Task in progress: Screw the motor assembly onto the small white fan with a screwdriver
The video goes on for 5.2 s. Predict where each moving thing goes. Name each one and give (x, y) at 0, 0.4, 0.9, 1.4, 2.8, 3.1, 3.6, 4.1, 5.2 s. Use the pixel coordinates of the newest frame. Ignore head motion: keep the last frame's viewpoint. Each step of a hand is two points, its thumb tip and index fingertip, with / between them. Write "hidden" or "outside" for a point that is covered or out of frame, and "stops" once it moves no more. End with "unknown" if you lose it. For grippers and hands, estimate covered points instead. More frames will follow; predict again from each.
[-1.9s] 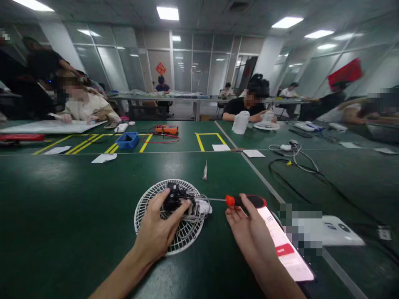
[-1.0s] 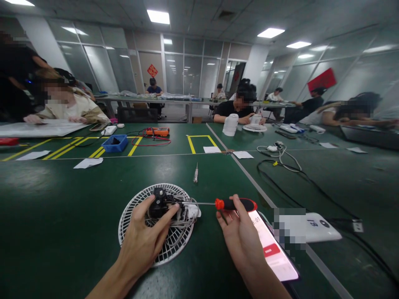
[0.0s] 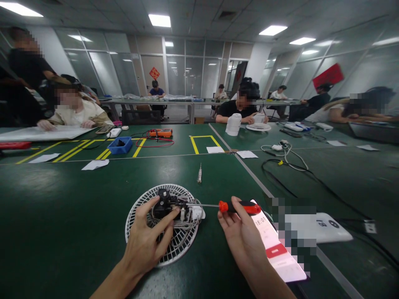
left hand: (168, 220)/(176, 210) (165, 219)/(173, 211) (167, 219)/(174, 208) (167, 220)/(175, 206) (168, 219)/(163, 195) (168, 218)/(160, 195) (168, 219)/(157, 196) (167, 219)/(172, 200) (167, 220)/(175, 203)

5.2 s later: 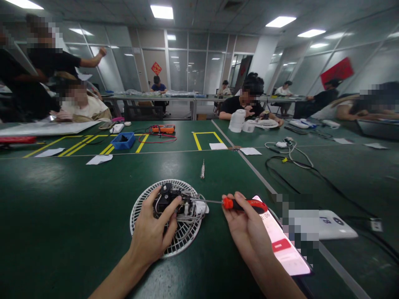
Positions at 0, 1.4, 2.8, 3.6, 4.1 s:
red and black screwdriver: (234, 204) (232, 198) (232, 199) (232, 196) (234, 201)

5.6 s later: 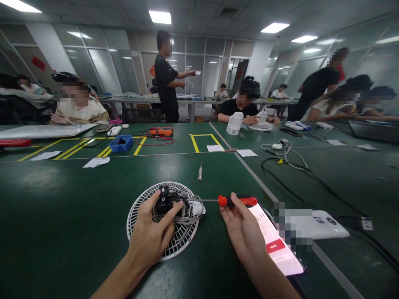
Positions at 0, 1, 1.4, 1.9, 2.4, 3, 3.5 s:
red and black screwdriver: (228, 201) (227, 200) (227, 201) (228, 203) (226, 201) (228, 200) (216, 218)
left hand: (168, 218)/(180, 203) (169, 217)/(180, 203) (168, 217)/(179, 203) (169, 217)/(180, 202) (169, 217)/(181, 202) (169, 217)/(178, 204) (163, 211)/(157, 198)
right hand: (231, 195)/(235, 194) (229, 200)/(236, 195) (229, 196)/(233, 195) (230, 207)/(237, 193) (227, 199)/(232, 200) (230, 195)/(234, 198) (210, 205)/(213, 193)

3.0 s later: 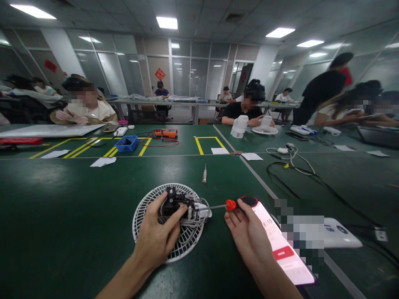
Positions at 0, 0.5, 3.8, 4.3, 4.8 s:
small white fan grille with motor assembly: (168, 221) (169, 222) hidden hidden (69, 229)
red and black screwdriver: (234, 204) (223, 223) (228, 215) (230, 212) (230, 209)
left hand: (174, 219)/(184, 207) (169, 213)/(164, 200) unknown
right hand: (236, 199)/(241, 202) (216, 209)/(218, 196) (234, 233)/(212, 204) (235, 229)/(214, 203) (230, 224)/(216, 201)

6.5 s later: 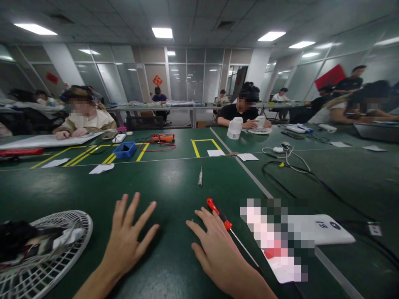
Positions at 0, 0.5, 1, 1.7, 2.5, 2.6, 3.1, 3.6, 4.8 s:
small white fan grille with motor assembly: (41, 249) (80, 235) (103, 226) (162, 212) (166, 210) stops
red and black screwdriver: (226, 223) (226, 223) (226, 223) (226, 223) (226, 223) (226, 223) (226, 223) (226, 223) (217, 210)
right hand: (195, 243)/(185, 221) (186, 255)/(178, 233) (183, 245)/(182, 221) (207, 224)/(199, 223) (196, 237)/(190, 240) (194, 240)/(189, 244) (190, 240)/(178, 227) (188, 246)/(172, 226) (214, 224)/(210, 200)

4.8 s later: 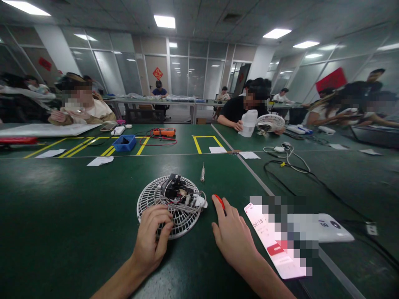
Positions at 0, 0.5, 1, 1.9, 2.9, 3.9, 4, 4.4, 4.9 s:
red and black screwdriver: (223, 208) (218, 220) (218, 234) (215, 230) (222, 209) stops
right hand: (218, 221)/(213, 197) (216, 221)/(211, 205) (211, 217)/(213, 198) (231, 196)/(225, 201) (242, 193)/(240, 198) stops

